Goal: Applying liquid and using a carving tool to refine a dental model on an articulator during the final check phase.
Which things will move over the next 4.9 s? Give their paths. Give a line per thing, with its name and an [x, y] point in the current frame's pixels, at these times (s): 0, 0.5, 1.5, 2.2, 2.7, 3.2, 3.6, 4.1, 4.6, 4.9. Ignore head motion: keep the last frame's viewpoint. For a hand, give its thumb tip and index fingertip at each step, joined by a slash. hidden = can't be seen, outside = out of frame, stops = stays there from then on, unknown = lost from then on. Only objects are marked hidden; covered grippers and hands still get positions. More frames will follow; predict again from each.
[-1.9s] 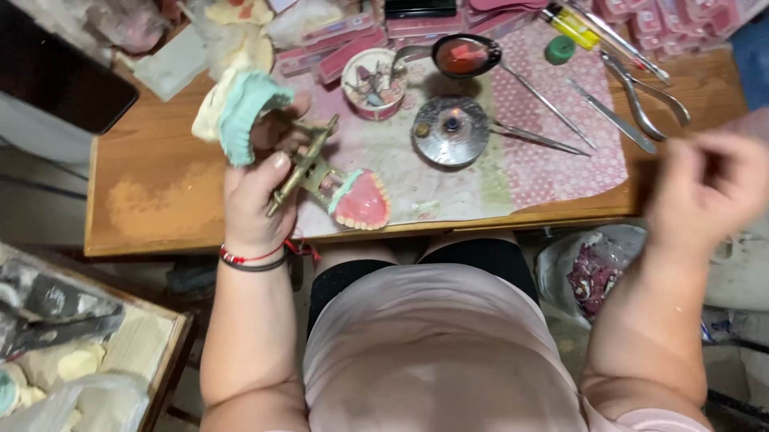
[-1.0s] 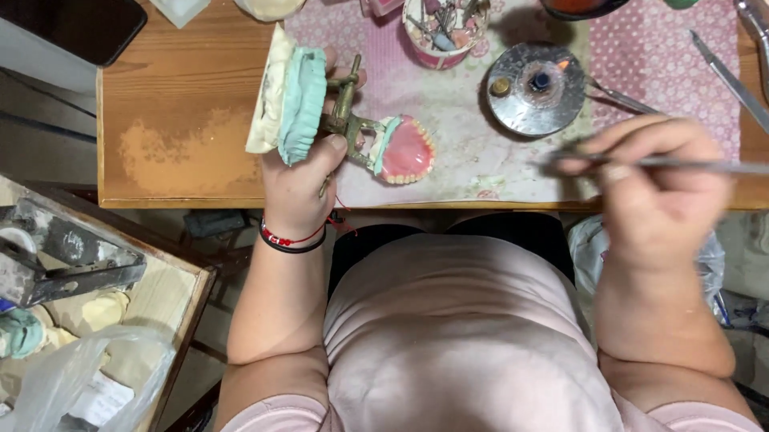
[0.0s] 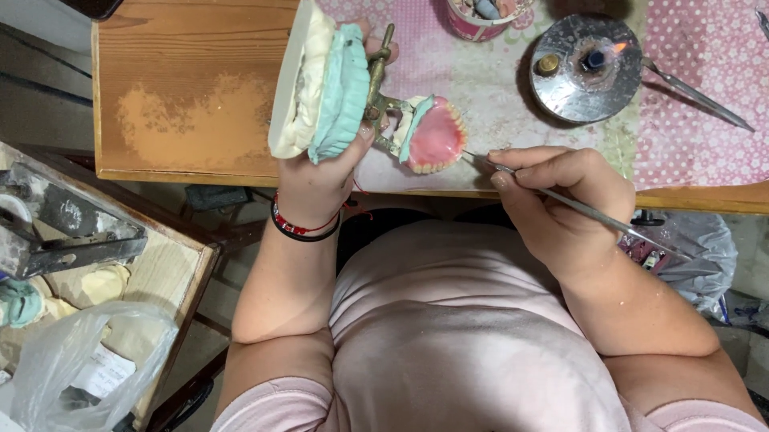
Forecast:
brass articulator with dental casts and pink wax denture: [364, 102] [363, 103] [364, 102] [366, 101] [359, 111] [363, 119] [362, 121] [361, 126] [362, 135] [360, 149]
double-ended metal wax carving tool: [577, 205] [570, 204] [578, 191] [580, 187] [584, 195] [586, 192] [589, 191] [582, 191] stops
left hand: [373, 112]/[346, 44] [367, 112]/[338, 55] [370, 110]/[345, 48] [370, 114]/[331, 59] [363, 113]/[363, 53] [351, 121]/[359, 68] [355, 132]/[356, 73] [362, 126]/[353, 78] [341, 123]/[345, 88] [333, 131]/[339, 109]
right hand: [498, 175]/[527, 187] [493, 173]/[520, 187] [502, 168]/[533, 176] [502, 166]/[534, 173] [501, 170]/[534, 180] [500, 169]/[532, 176] stops

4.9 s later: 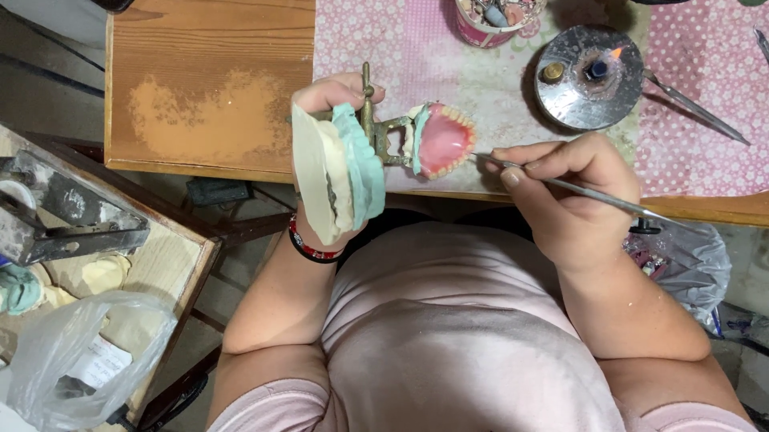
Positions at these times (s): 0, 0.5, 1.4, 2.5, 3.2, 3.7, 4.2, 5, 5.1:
brass articulator with dental casts and pink wax denture: [374, 146] [370, 157] [366, 168] stops
double-ended metal wax carving tool: [588, 192] [589, 193] [586, 196] [590, 190] [596, 173] [594, 177] [595, 184] [593, 178] [598, 178]
left hand: [348, 128]/[355, 107] [405, 169]/[351, 123] [354, 167]/[343, 141] [369, 163]/[346, 145] [365, 153]/[344, 139] [358, 155]/[344, 140] [352, 164]/[345, 142] [368, 193]/[346, 143] [366, 171]/[346, 143]
right hand: [508, 168]/[540, 176] [511, 172]/[544, 178] [505, 174]/[537, 179] [506, 176]/[538, 180] [520, 158]/[552, 161] [515, 161]/[546, 164] [513, 168]/[546, 173] [507, 166]/[536, 169] [514, 170]/[546, 168]

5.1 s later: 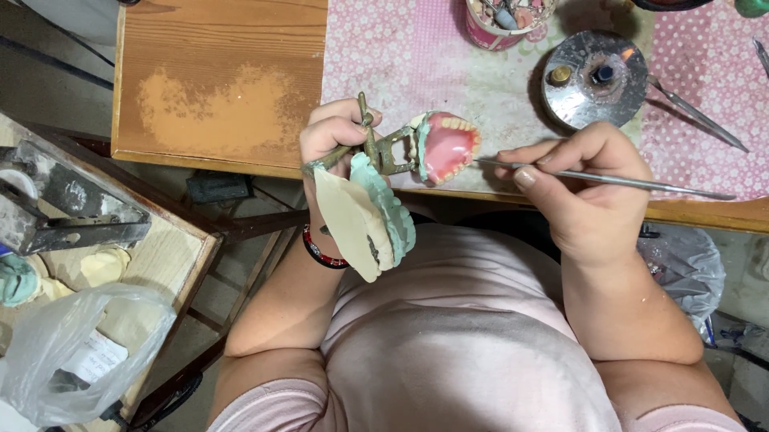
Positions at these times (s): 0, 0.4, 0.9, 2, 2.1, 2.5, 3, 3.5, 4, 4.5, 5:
brass articulator with dental casts and pink wax denture: [376, 164] [370, 158] [366, 115] [401, 55] [400, 56] [423, 70] [418, 79] stops
double-ended metal wax carving tool: [604, 179] [680, 153] outside outside outside [628, 191] [600, 187] [596, 189] [598, 183] [603, 179] [605, 179]
left hand: [378, 166]/[359, 138] [341, 139]/[350, 125] [364, 133]/[324, 45] [385, 82]/[402, 62] [386, 82]/[418, 47] [400, 71]/[425, 16] [400, 71]/[422, 45] [400, 72]/[429, 43] [400, 73]/[416, 63] [401, 74]/[431, 42] [400, 74]/[429, 37]
right hand: [521, 170]/[553, 168] [608, 137]/[650, 141] outside outside outside [543, 177]/[577, 173] [516, 174]/[550, 174] [512, 175]/[547, 175] [514, 176]/[545, 175] [516, 171]/[547, 169] [518, 173]/[553, 170]

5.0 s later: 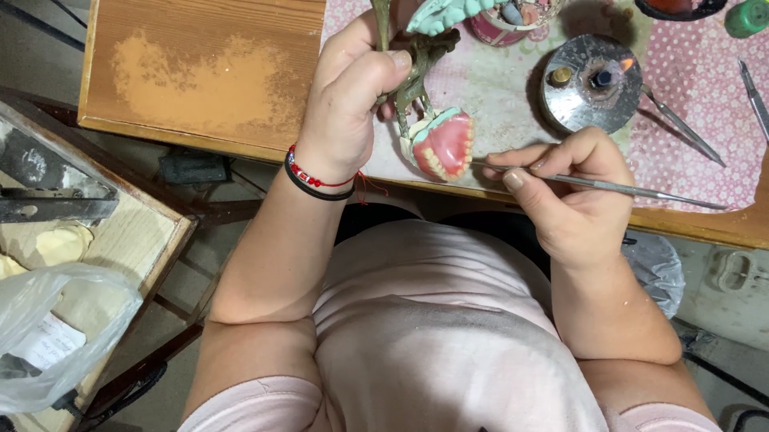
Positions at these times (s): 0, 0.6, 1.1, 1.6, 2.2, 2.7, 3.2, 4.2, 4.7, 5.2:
brass articulator with dental casts and pink wax denture: [417, 72] [414, 74] [413, 75] [414, 77] [412, 77] [412, 78] [407, 84] [408, 94] stops
double-ended metal wax carving tool: [598, 185] [599, 185] [594, 188] [594, 186] [596, 185] [591, 200] [604, 205] [583, 201] [583, 199] [583, 193]
left hand: [402, 59]/[435, 23] [400, 68]/[417, 50] [396, 76]/[423, 42] [397, 79]/[420, 35] [397, 79]/[418, 40] [395, 79]/[416, 40] [417, 106]/[375, 16] [397, 115]/[373, 28] stops
right hand: [512, 173]/[548, 172] [513, 175]/[546, 175] [507, 179]/[538, 177] [508, 178]/[538, 176] [508, 180]/[540, 178] [507, 185]/[543, 187] [518, 175]/[550, 180] [512, 172]/[541, 182] [509, 172]/[537, 181] [509, 168]/[538, 173]

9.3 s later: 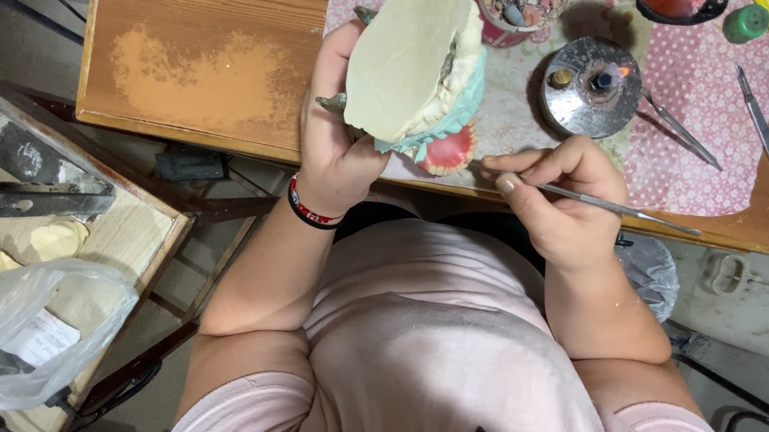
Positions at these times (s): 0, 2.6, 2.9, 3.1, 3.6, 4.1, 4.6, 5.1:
brass articulator with dental casts and pink wax denture: [412, 96] [404, 80] [401, 87] [401, 88] [400, 82] [402, 83] stops
double-ended metal wax carving tool: [585, 198] hidden hidden outside [661, 226] [634, 192] [593, 203] [604, 203]
left hand: [397, 120]/[380, 26] [397, 103]/[365, 1] [400, 109]/[356, 9] [399, 112]/[356, 12] [403, 106]/[364, 11] [404, 97]/[365, 10] [389, 110]/[403, 94] [394, 106]/[402, 78]

